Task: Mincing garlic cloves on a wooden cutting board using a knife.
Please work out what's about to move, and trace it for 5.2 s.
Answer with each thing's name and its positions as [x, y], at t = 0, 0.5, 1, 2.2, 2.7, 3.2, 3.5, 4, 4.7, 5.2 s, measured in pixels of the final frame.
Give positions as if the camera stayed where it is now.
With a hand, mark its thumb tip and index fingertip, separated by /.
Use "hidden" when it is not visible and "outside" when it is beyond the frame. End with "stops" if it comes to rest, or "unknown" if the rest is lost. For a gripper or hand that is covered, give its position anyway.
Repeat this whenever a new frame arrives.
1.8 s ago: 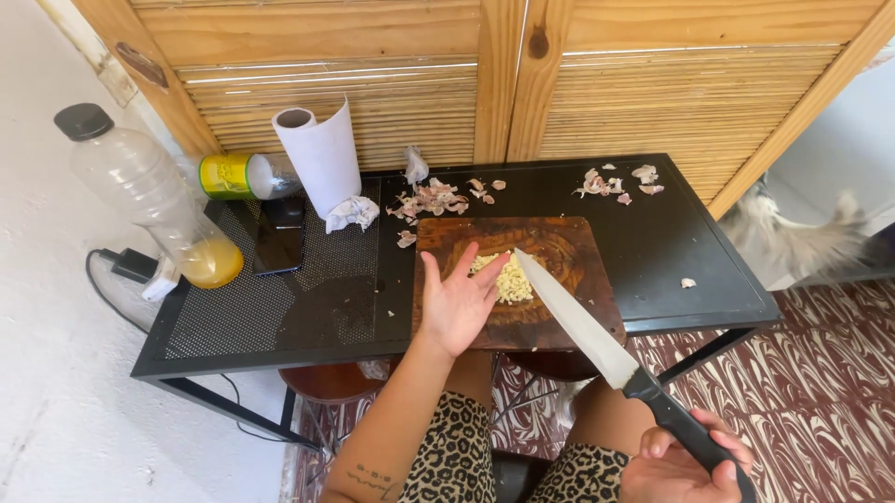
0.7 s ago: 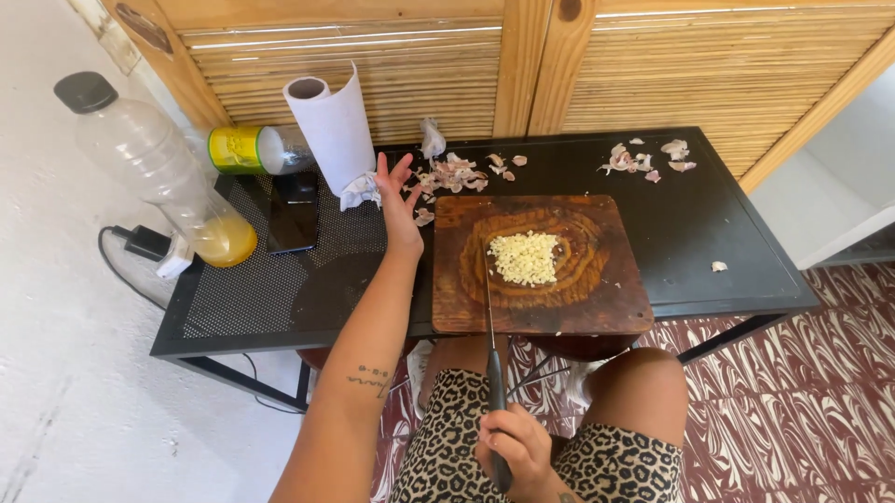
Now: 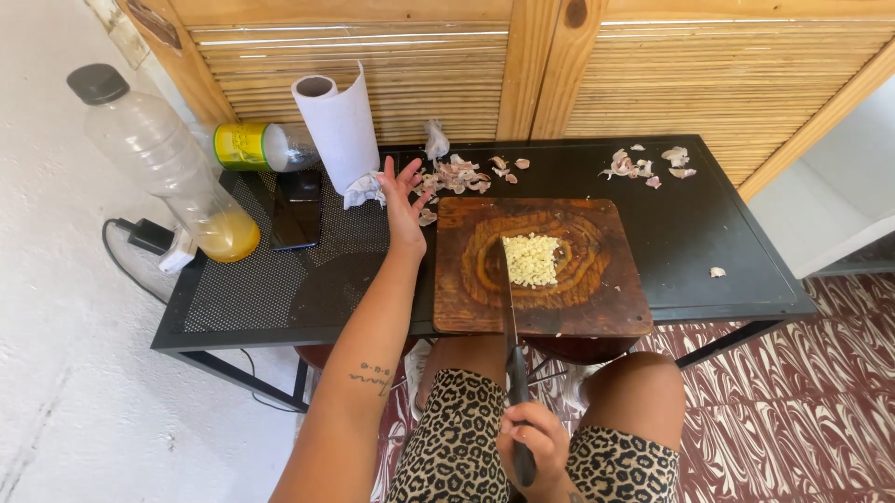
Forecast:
black-handled kitchen knife: [513, 349] [513, 349] [508, 351] [509, 346] [542, 374] [541, 372] [536, 373] [536, 368] [568, 364] [581, 334]
left hand: [376, 179]/[388, 158] [378, 179]/[389, 158] [377, 179]/[390, 157] [379, 179]/[393, 157] [510, 295]/[545, 230] [537, 281]/[566, 219] [539, 288]/[572, 229] [540, 266]/[556, 202] [531, 254]/[547, 190] [475, 210]/[468, 161]
right hand: [507, 422]/[517, 432] [512, 421]/[519, 431] [507, 422]/[515, 433] [497, 426]/[500, 432] [514, 465]/[519, 475] [516, 463]/[518, 460] [512, 462]/[511, 461] [509, 464]/[515, 461] [544, 458]/[549, 461] [577, 405]/[581, 409]

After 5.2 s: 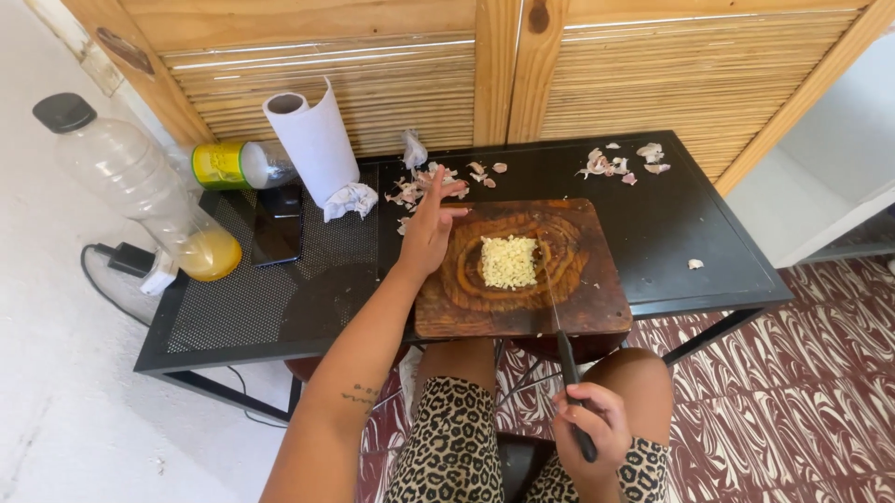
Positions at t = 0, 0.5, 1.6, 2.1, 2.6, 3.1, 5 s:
black-handled kitchen knife: [561, 333] [559, 335] [555, 351] [663, 336] [651, 272] [611, 269] [811, 454]
left hand: [448, 216]/[441, 167] [434, 212]/[423, 169] [426, 213]/[419, 170] [429, 213]/[421, 172] [431, 212]/[423, 172] [433, 212]/[427, 173] [533, 416]/[552, 338]
right hand: [560, 405]/[563, 409] [558, 401]/[558, 407] [564, 423]/[565, 437] [745, 469]/[755, 455] [744, 254]/[740, 256] [688, 240]/[692, 245] outside

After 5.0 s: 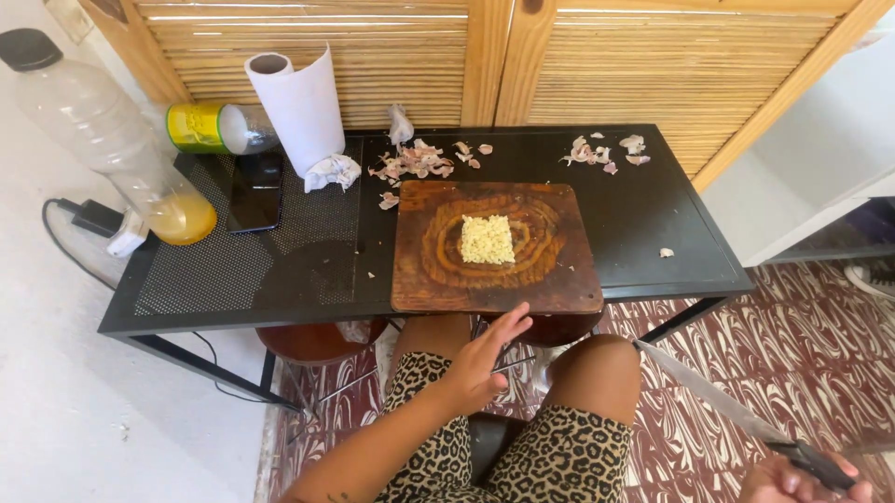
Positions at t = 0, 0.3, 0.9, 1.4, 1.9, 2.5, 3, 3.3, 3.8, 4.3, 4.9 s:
black-handled kitchen knife: [755, 426] [786, 426] [822, 449] [848, 467] [764, 335] [570, 213] [555, 217] [558, 214] [562, 211] [572, 205] [596, 226]
left hand: [502, 381]/[525, 311] [494, 365]/[509, 335] [513, 407]/[484, 426] [510, 356]/[501, 365] [484, 368]/[484, 371] [410, 161]/[432, 146] [445, 199]/[449, 170] [441, 192]/[443, 163] [453, 213]/[453, 213] [444, 196]/[447, 172] [437, 184]/[439, 164]
right hand: [863, 474]/[844, 476] [815, 478]/[806, 468] [839, 479]/[835, 439] [868, 497]/[867, 483] [735, 391]/[737, 351] [604, 222]/[597, 211] [588, 221]/[579, 209] [592, 219]/[584, 205] [591, 217]/[588, 206] [603, 213]/[604, 204] [623, 243]/[624, 234]

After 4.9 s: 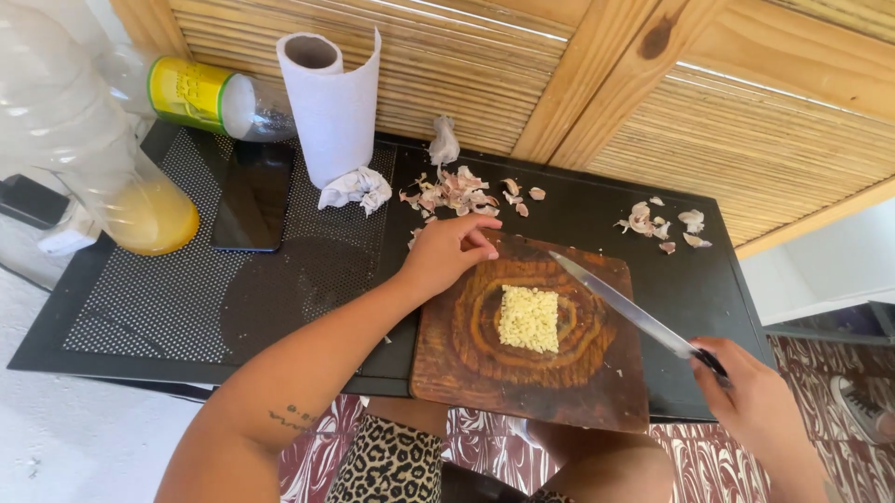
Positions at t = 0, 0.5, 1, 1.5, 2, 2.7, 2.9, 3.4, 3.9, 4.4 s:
black-handled kitchen knife: [663, 334] [619, 306] [610, 307] [609, 306] [603, 309] [603, 308] [599, 308] [605, 315] stops
left hand: [496, 251]/[501, 224] [508, 283]/[511, 275] [503, 286]/[501, 285] [501, 285]/[499, 286] [498, 288]/[492, 285] [497, 285]/[489, 281] [495, 289]/[487, 283] [503, 285]/[491, 288] [480, 282]/[486, 294] [489, 293]/[483, 300]
right hand: [694, 367]/[694, 353] [643, 312]/[638, 314] [630, 311]/[627, 314] [627, 312]/[624, 312] [622, 315]/[616, 314] [619, 315]/[614, 313] [617, 314]/[612, 316] [624, 320]/[619, 324] [632, 322]/[624, 324] [623, 323]/[616, 328]

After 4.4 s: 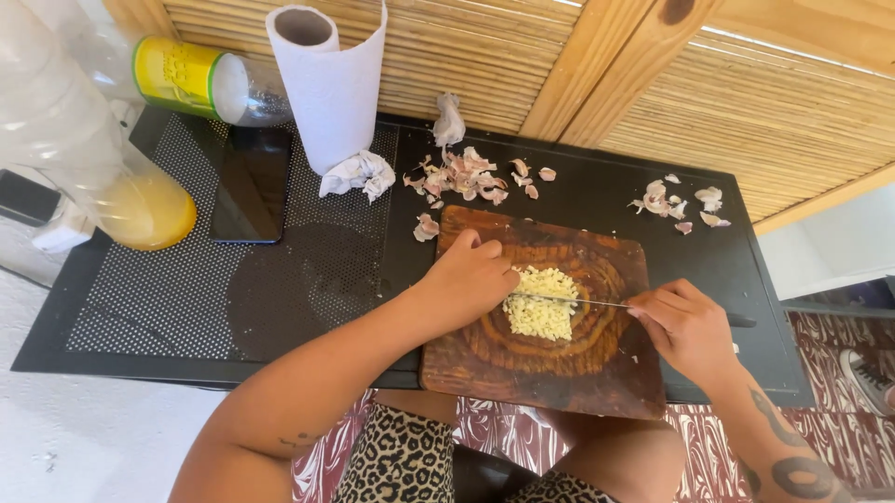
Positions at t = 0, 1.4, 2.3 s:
black-handled kitchen knife: [620, 305] [626, 326] [615, 311]
right hand: [640, 308]/[633, 313] [648, 334]/[642, 341] [633, 316]/[626, 319]

